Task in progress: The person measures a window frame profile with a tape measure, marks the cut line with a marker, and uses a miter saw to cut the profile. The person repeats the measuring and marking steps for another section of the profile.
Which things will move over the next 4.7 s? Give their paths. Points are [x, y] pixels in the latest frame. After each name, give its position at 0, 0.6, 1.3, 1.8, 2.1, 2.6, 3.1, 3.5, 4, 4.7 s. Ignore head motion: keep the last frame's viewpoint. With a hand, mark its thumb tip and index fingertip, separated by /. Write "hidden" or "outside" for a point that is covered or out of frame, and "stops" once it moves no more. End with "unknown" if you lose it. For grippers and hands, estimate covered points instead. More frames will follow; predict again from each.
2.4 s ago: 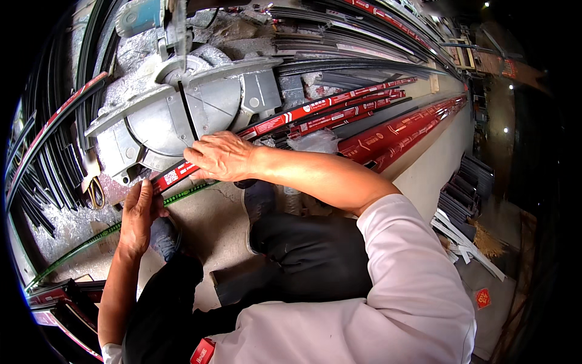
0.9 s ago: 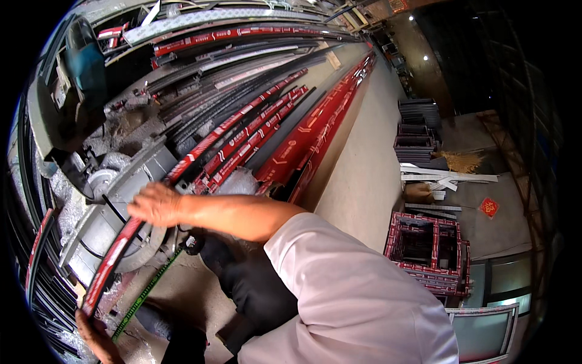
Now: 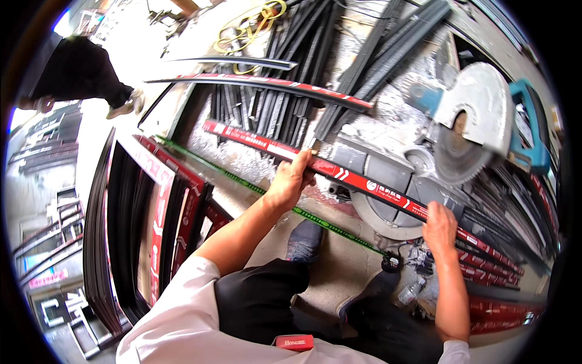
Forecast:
long red and black window frame profile: [350, 177] [327, 167] [325, 161] [357, 173] [401, 130] [399, 149] [390, 211] [377, 187] [370, 186] [314, 136]
left hand: [303, 149]/[308, 166] [298, 142]/[303, 157] [283, 138]/[287, 152] [307, 151]/[302, 139] [332, 132]/[320, 117] unknown
right hand: [429, 221]/[433, 212] [430, 219]/[436, 208] [443, 227]/[450, 218] [504, 255]/[510, 245] unknown

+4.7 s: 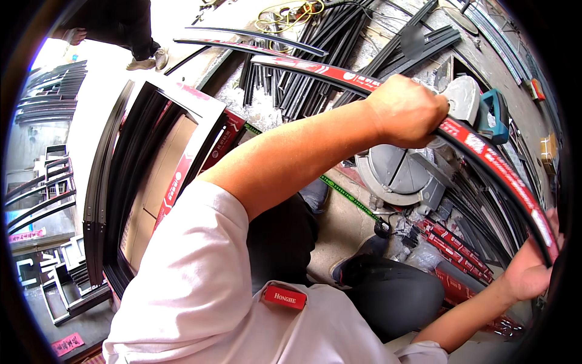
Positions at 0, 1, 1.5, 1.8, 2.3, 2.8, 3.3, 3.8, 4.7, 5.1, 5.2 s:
long red and black window frame profile: [364, 84] [353, 136] [355, 142] [346, 142] [341, 137] [319, 116] [316, 115] [313, 111] [367, 144] [375, 150] [373, 149]
black tape measure with green blade: [383, 227] [383, 227] [383, 227] [384, 227] [381, 234] [403, 225] [434, 208] [436, 205] [434, 201] stops
left hand: [430, 130]/[425, 113] [298, 106]/[300, 101] [313, 120]/[315, 115] [313, 122]/[314, 115] [316, 126]/[323, 113] [329, 170]/[328, 149] [324, 139]/[331, 131] [332, 137]/[338, 130] [330, 133]/[340, 124] [328, 132]/[337, 123] [327, 132]/[336, 123]

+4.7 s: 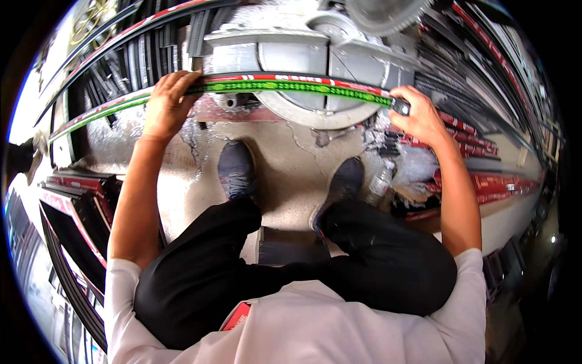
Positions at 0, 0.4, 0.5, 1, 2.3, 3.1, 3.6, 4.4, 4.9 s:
long red and black window frame profile: [246, 78] [267, 77] [265, 77] [268, 78] [272, 78] [291, 81] stops
black tape measure with green blade: [400, 106] [395, 101] [393, 99] [387, 98] [366, 93] [361, 93] [364, 91] [364, 91] [370, 99]
left hand: [194, 95]/[197, 74] [192, 94]/[195, 74] [192, 94]/[193, 75] [192, 93]/[192, 74] [175, 95]/[176, 78] [286, 111]/[304, 82] [338, 125]/[348, 90] stops
right hand: [394, 111]/[394, 96] [386, 104]/[390, 93] [384, 102]/[389, 93] [376, 99]/[390, 94] [361, 95]/[375, 89] [356, 94]/[369, 86] [356, 93]/[371, 84] [357, 93]/[372, 85] [392, 94]/[406, 90]

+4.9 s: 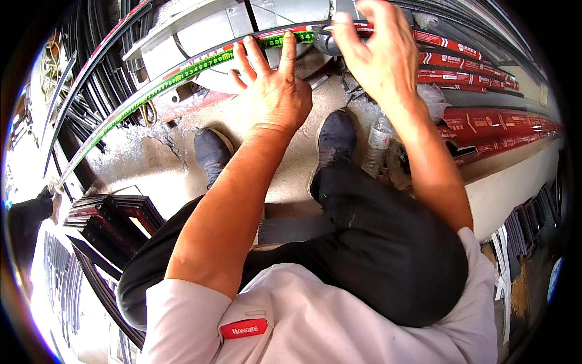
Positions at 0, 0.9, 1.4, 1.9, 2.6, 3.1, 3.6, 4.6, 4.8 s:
black tape measure with green blade: [327, 38] [337, 40] [339, 39] [342, 38] [326, 34] stops
white marker with blue end: [316, 87] [320, 88] [361, 78] [340, 66] [318, 10] [313, 14] stops
translucent marker cap: hidden hidden [326, 87] [312, 81] stops
left hand: [298, 81]/[294, 34] [299, 79]/[295, 32] [296, 81]/[295, 33] [304, 82]/[294, 32] stops
right hand: [340, 22]/[362, 12] [313, 87]/[318, 93] [363, 74]/[365, 74] [325, 74]/[326, 68] [306, 24]/[306, 18] [301, 28]/[300, 22] unknown

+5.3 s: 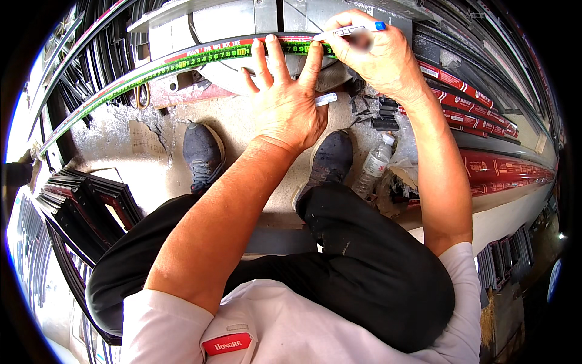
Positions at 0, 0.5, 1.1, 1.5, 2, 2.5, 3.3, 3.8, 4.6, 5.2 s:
black tape measure with green blade: [350, 51] [350, 51] [351, 51] [353, 51] [355, 51] [367, 62] [365, 63] [365, 63] [365, 63] [355, 66]
white marker with blue end: [350, 31] [350, 30] [351, 30] [350, 29] [362, 29] [400, 102] [358, 94] [360, 111] [340, 111] [336, 111]
translucent marker cap: [326, 99] [326, 99] [326, 99] [326, 99] [326, 99] [326, 98] [323, 101] [332, 113] [328, 114] hidden
right hand: [331, 41]/[331, 32] [331, 40]/[330, 31] [330, 39]/[329, 30] [331, 38]/[329, 30] [337, 34]/[336, 23] [380, 100]/[381, 94] [338, 95]/[338, 94] [346, 106]/[342, 112] [328, 118]/[332, 122] [340, 70]/[357, 46]

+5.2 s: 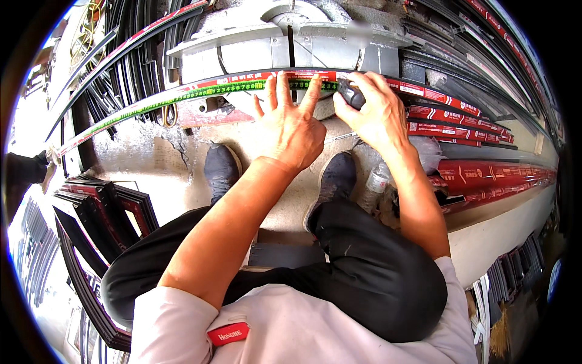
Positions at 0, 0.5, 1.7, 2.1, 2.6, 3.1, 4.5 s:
long red and black window frame profile: [223, 80] [223, 80] [233, 64] [231, 56] [234, 55] [266, 52] [244, 53]
black tape measure with green blade: [351, 94] [323, 158] [314, 163] stops
left hand: [310, 120]/[316, 76] [186, 105]/[174, 78] [168, 85]/[167, 72] [164, 78]/[165, 64] [170, 76]/[168, 65] [172, 77]/[173, 75] [187, 65]/[188, 61]
right hand: [339, 98]/[352, 77] [315, 163]/[323, 145] [420, 79]/[420, 59] [418, 73]/[418, 56] [418, 72]/[418, 56] [414, 69]/[416, 60] unknown

